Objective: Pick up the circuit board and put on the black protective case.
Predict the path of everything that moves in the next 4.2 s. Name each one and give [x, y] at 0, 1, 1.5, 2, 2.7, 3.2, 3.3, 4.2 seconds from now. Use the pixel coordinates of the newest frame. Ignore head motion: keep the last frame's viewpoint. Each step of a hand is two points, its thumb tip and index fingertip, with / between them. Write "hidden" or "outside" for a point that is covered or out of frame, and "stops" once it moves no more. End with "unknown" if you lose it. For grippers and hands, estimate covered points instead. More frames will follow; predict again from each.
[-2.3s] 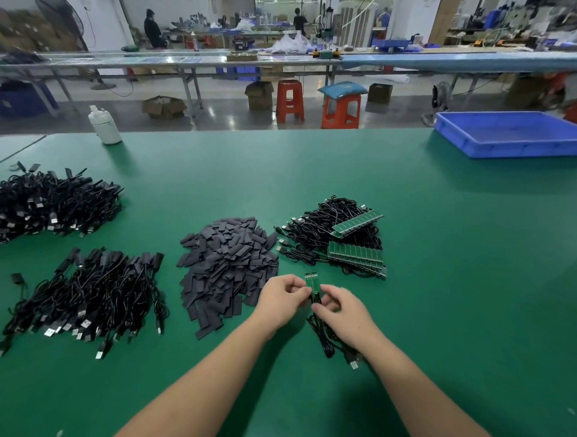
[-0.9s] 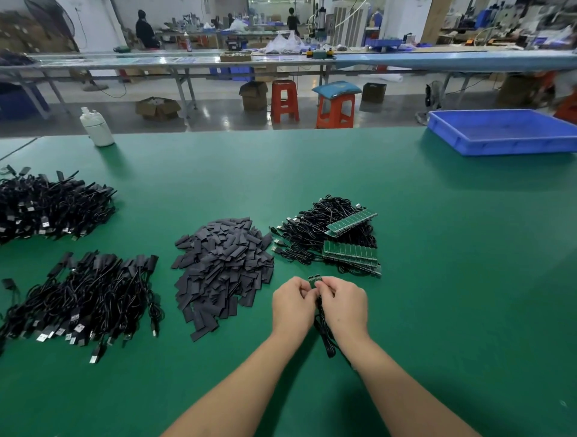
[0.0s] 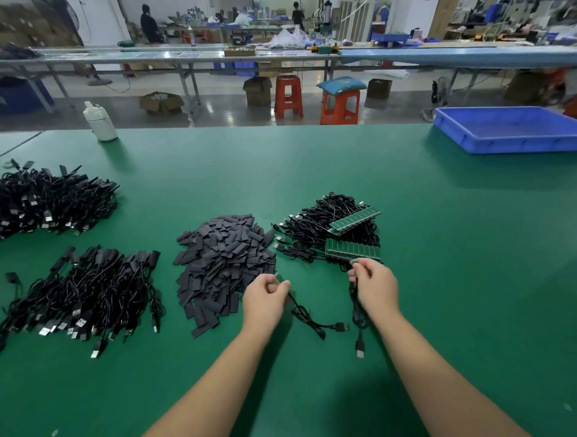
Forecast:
black USB cable with small circuit board: [304, 314] [290, 304] [289, 309] [291, 295] [310, 313] [316, 313] stops
black USB cable with small circuit board: [359, 313] [369, 296] stops
black protective case: hidden hidden hidden [254, 294] [275, 295] [277, 296] [277, 295] [283, 296]
left hand: [285, 282]/[280, 292] [224, 306]/[223, 295] [216, 309]/[213, 298] [252, 292]/[257, 295] [276, 300]/[283, 290] [275, 301]/[285, 289] [276, 301]/[285, 288] [285, 304]/[296, 289]
right hand: [359, 265]/[350, 264] [293, 303]/[287, 304] [294, 311]/[287, 306] [293, 291]/[287, 291] [291, 301]/[288, 298] [294, 298]/[291, 295] [295, 299]/[291, 295] [296, 298]/[299, 294]

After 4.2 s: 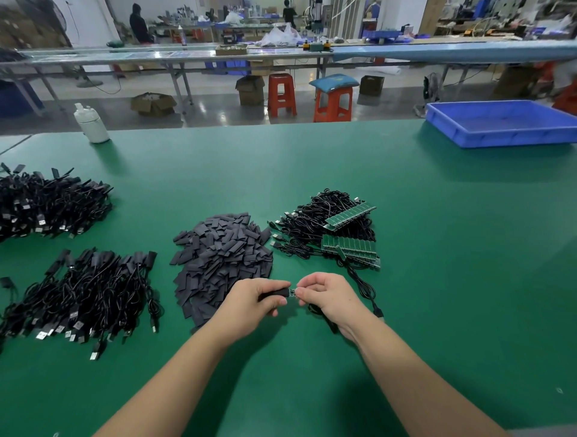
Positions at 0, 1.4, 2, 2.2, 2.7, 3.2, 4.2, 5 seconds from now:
black USB cable with small circuit board: [316, 309] [334, 335] [335, 338] [338, 342] [339, 344] [302, 288] [139, 274] hidden
black USB cable with small circuit board: [365, 288] [365, 288] [365, 288] [365, 288] [365, 288] [365, 288] [342, 284] [316, 298]
black protective case: [281, 292] [289, 298] [291, 297] [292, 300] [290, 301] [305, 242] [147, 261] [152, 258]
left hand: [283, 299]/[293, 284] [289, 296]/[290, 294] [290, 299]/[290, 295] [289, 302]/[288, 299] [272, 308]/[288, 296] [301, 306]/[303, 312] [161, 292]/[159, 282] [187, 294]/[185, 292]
right hand: [294, 293]/[296, 290] [297, 294]/[295, 311] [297, 301]/[290, 306] [299, 301]/[295, 315] [295, 303]/[291, 316] [301, 261]/[296, 260] [332, 278]/[345, 262] [308, 297]/[309, 290]

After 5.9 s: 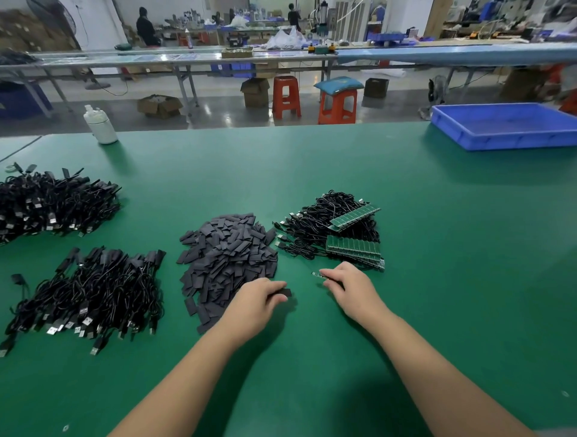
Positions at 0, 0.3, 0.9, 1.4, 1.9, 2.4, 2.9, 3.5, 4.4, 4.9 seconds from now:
black USB cable with small circuit board: [332, 281] [328, 289] [343, 318] [343, 325] [338, 329] [336, 322] [349, 333] [338, 335] [332, 316] [319, 295]
black protective case: [284, 293] [293, 293] [294, 286] [294, 293] [300, 306] [301, 294] [303, 298] [303, 298] [321, 262] [331, 242]
left hand: [284, 292]/[286, 280] [289, 294]/[297, 291] [292, 290]/[299, 281] [293, 297]/[300, 287] [303, 304]/[308, 299] [298, 295]/[301, 287] [300, 305]/[303, 294] [296, 310]/[301, 294] [308, 295]/[311, 285] [324, 306]/[321, 315]
right hand: [325, 278]/[320, 268] [320, 286]/[314, 285] [314, 288]/[307, 288] [312, 295]/[304, 295] [306, 305]/[302, 279] [307, 294]/[301, 301] [307, 297]/[304, 309] [306, 294]/[308, 313] [318, 258]/[318, 279] [328, 243]/[318, 260]

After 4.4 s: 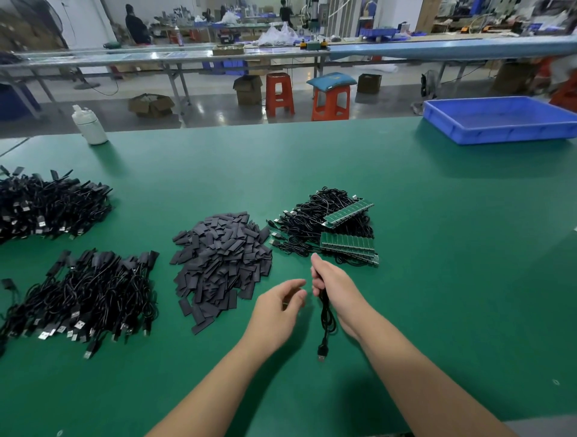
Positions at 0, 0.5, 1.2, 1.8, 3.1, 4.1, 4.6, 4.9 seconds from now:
black USB cable with small circuit board: [326, 313] [314, 292] [115, 269] hidden hidden hidden hidden hidden
black protective case: [315, 259] [324, 239] [125, 243] hidden hidden hidden hidden hidden
circuit board strip with black cables: hidden hidden hidden hidden [346, 167] [361, 245] [338, 249] [348, 262]
left hand: [302, 292]/[306, 282] [319, 302]/[315, 312] [127, 277]/[109, 277] [278, 222]/[275, 222] [325, 167]/[325, 169] [334, 227]/[327, 235] [308, 232]/[302, 238] [328, 237]/[324, 246]
right hand: [311, 255]/[312, 276] [322, 240]/[311, 256] [353, 293]/[364, 280] [355, 293]/[363, 279] [355, 299]/[363, 287] [370, 279]/[361, 286] [392, 272]/[383, 265] [337, 228]/[337, 222]

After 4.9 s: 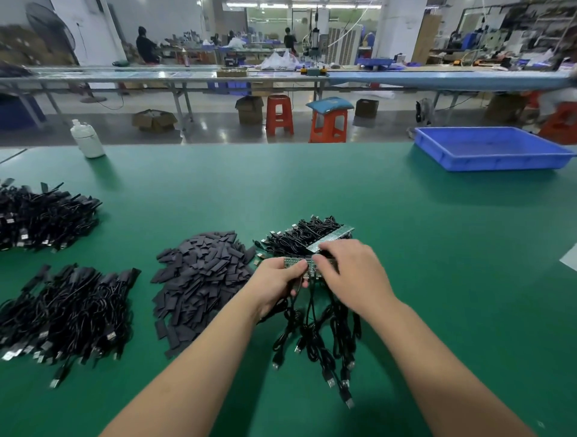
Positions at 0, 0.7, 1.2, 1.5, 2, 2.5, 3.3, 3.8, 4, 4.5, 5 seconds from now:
circuit board strip with black cables: [317, 293] [325, 298] [328, 301] [328, 301] [329, 300] [334, 303] [322, 296] stops
black USB cable with small circuit board: hidden hidden hidden hidden hidden [282, 268] [285, 287] [304, 373] [304, 379] [310, 382] [308, 384]
left hand: [308, 262]/[305, 271] [305, 267]/[312, 278] [309, 270]/[307, 277] [306, 270]/[311, 278] [305, 266]/[309, 279] [280, 244]/[283, 253] [284, 238]/[288, 236] [223, 309]/[212, 313] [222, 320]/[209, 319] [210, 316]/[206, 320] [257, 339]/[260, 322]
right hand: [316, 254]/[318, 247] [304, 254]/[309, 264] [306, 257]/[306, 264] [306, 257]/[306, 265] [311, 255]/[309, 263] [323, 255]/[319, 258] [297, 236]/[273, 247] [265, 323]/[258, 332] [261, 328]/[261, 320] [275, 327]/[269, 330] [275, 329]/[268, 328]

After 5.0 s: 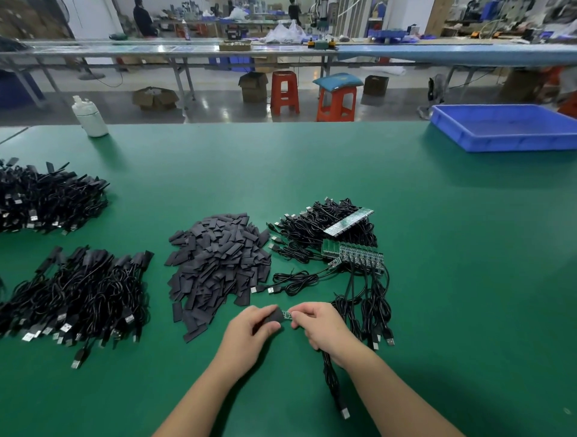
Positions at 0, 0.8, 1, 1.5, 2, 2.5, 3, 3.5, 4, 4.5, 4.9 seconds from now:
black USB cable with small circuit board: [328, 368] [328, 367] [328, 366] [327, 369] [325, 371] [325, 372] [323, 373] [294, 338] [222, 323] [101, 276] hidden
black protective case: [273, 316] [275, 317] [275, 319] [279, 325] [280, 319] [281, 322] [285, 324] [311, 272] [215, 279] [93, 256] hidden
left hand: [276, 323]/[278, 306] [274, 323]/[277, 311] [274, 323]/[277, 311] [280, 325]/[285, 317] [277, 317]/[282, 313] [273, 336]/[279, 328] [275, 353]/[281, 338] [291, 319]/[286, 311] [235, 289]/[233, 284] [115, 274]/[100, 270] [216, 280]/[218, 274]
right hand: [294, 313]/[287, 312] [296, 313]/[289, 315] [295, 316]/[287, 318] [286, 321]/[277, 324] [291, 320]/[282, 320] [287, 320]/[280, 331] [290, 320]/[278, 330] [305, 286]/[303, 277] [287, 277]/[285, 272] [309, 271]/[320, 262] [328, 269]/[333, 263]

